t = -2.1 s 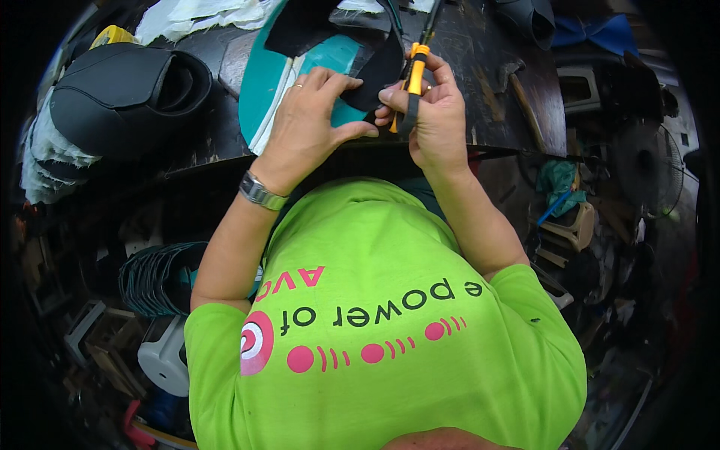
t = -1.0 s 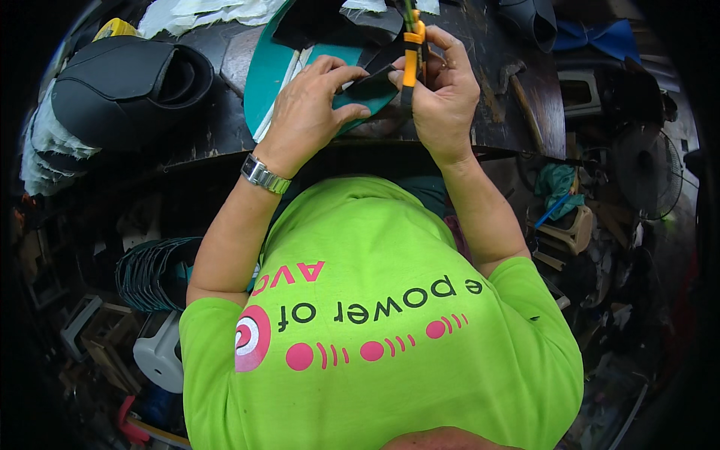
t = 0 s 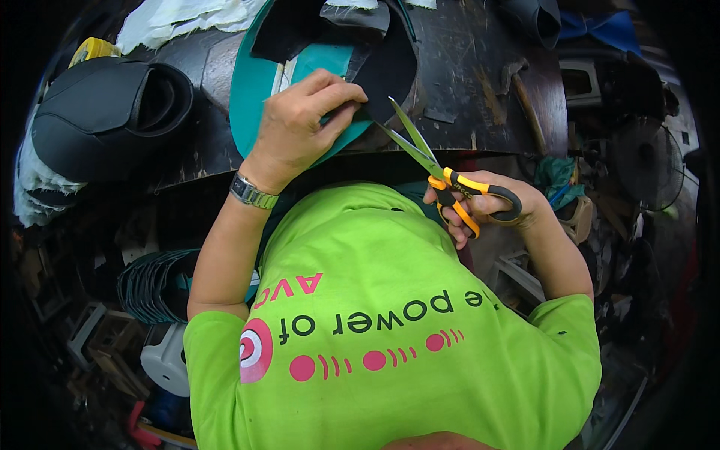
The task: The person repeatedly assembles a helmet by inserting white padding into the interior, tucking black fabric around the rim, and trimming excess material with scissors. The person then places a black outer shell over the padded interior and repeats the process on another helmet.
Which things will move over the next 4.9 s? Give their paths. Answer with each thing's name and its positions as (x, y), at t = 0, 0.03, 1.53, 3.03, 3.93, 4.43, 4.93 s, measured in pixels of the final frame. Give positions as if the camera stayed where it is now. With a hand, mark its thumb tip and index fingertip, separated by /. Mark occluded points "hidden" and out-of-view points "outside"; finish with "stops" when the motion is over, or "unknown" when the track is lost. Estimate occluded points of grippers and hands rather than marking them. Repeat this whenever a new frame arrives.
yellow and black scissors: (441, 177) (441, 177) (421, 186) (410, 172) (405, 170) stops
black shell with teal lining: (323, 62) (323, 62) (330, 75) (325, 75) (324, 74) (323, 77) (323, 81)
left hand: (355, 109)/(363, 98) (354, 110)/(362, 98) (342, 129)/(356, 122) (343, 133)/(354, 126) stops
right hand: (470, 202)/(426, 197) (469, 202)/(426, 196) (435, 212)/(412, 213) (435, 187)/(401, 205) (424, 189)/(396, 201) (413, 201)/(397, 199) (403, 210)/(400, 198)

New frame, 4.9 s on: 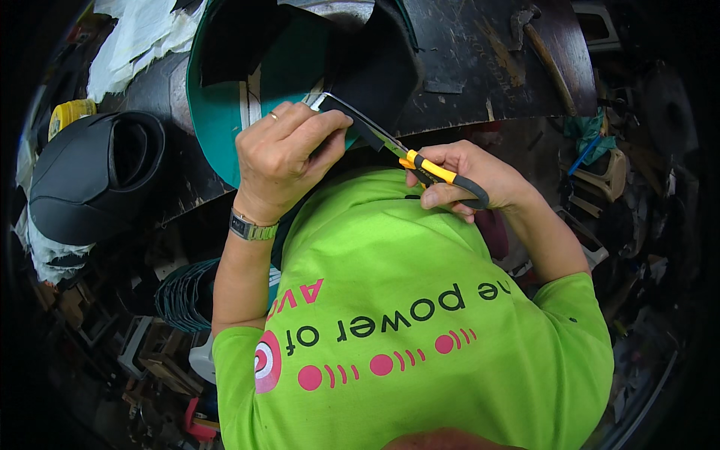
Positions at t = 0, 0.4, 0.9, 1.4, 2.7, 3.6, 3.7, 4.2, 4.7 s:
yellow and black scissors: (407, 157) (447, 99) (411, 60) (442, 194) (352, 64) (445, 5) (456, 16) (400, 112) (400, 114)
black shell with teal lining: (295, 77) (303, 64) (314, 80) (314, 75) (290, 75) (321, 35) (294, 59) (304, 46) (313, 51)
small black fabric strip: (362, 129) (353, 155) (326, 148) (316, 119) hidden hidden hidden hidden hidden
left hand: (334, 129)/(339, 122) (328, 141)/(336, 134) (315, 139)/(322, 131) (304, 121)/(306, 114) (380, 237)/(382, 208) (349, 127)/(247, 37) (310, 118)/(226, 33) (302, 118)/(213, 54) (319, 119)/(270, 41)
right hand: (414, 204)/(412, 186) (427, 161)/(424, 109) (403, 114)/(413, 53) (462, 215)/(431, 221) (398, 55)/(346, 18) (404, 89)/(395, 21) (419, 97)/(401, 27) (383, 190)/(372, 105) (375, 183)/(377, 127)

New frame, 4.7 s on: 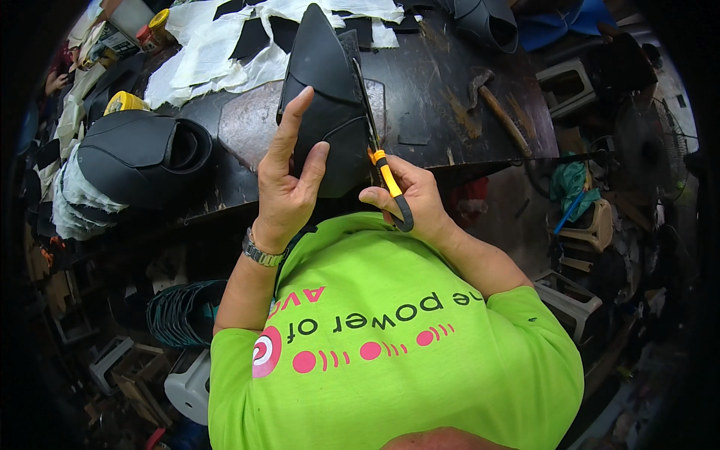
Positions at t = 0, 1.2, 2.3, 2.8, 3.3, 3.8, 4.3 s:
yellow and black scissors: (378, 155) (460, 88) (387, 75) (368, 67) (364, 61) (409, 81) (409, 142)
black shell with teal lining: (324, 103) (350, 126) (342, 146) (330, 149) (329, 144) (333, 152) (331, 151)
left hand: (323, 148)/(302, 93) (280, 90)/(284, 78) (344, 79)/(376, 76) (346, 88)/(356, 82) (343, 87)/(351, 82) (327, 110)/(336, 100) (336, 102)/(340, 96)
right hand: (357, 200)/(363, 168) (454, 115)/(475, 88) (382, 116)/(390, 75) (365, 105)/(373, 65) (358, 99)/(368, 63) (408, 121)/(413, 80) (433, 172)/(421, 136)

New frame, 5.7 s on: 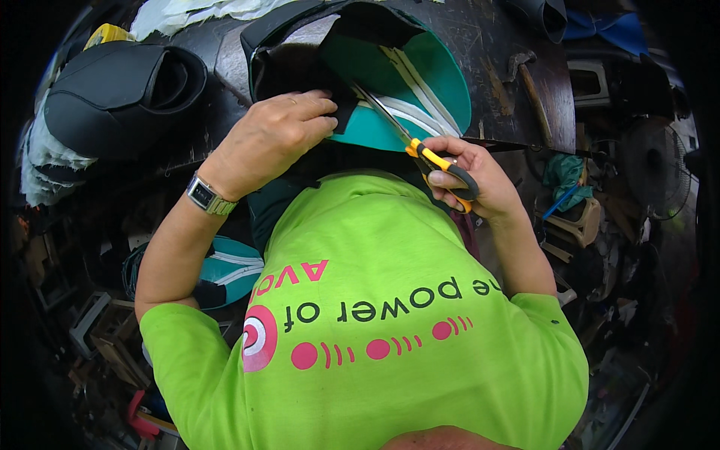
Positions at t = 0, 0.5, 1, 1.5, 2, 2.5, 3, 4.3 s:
yellow and black scissors: (414, 146) (420, 177) (421, 152) (417, 148) (466, 124) (485, 60) (482, 37) (482, 37)
black shell with teal lining: (358, 77) (360, 77) (354, 78) (351, 82) (351, 88) (377, 72) (356, 58) (356, 58)
black fabric patch: outside outside outside outside outside outside outside (416, 104)
white padding cloth: hidden hidden hidden hidden hidden outside outside (414, 178)
left hand: (319, 135)/(327, 120) (327, 87)/(326, 76) (320, 116)/(323, 106) (319, 126)/(323, 116) (308, 112)/(313, 102) (326, 93)/(315, 82) (281, 13)/(266, 1) outside
right hand: (427, 178)/(419, 150) (436, 206)/(425, 180) (460, 161)/(429, 158) (454, 158)/(431, 151) (481, 165)/(464, 122) (472, 77)/(477, 60) outside (457, 107)/(459, 58)

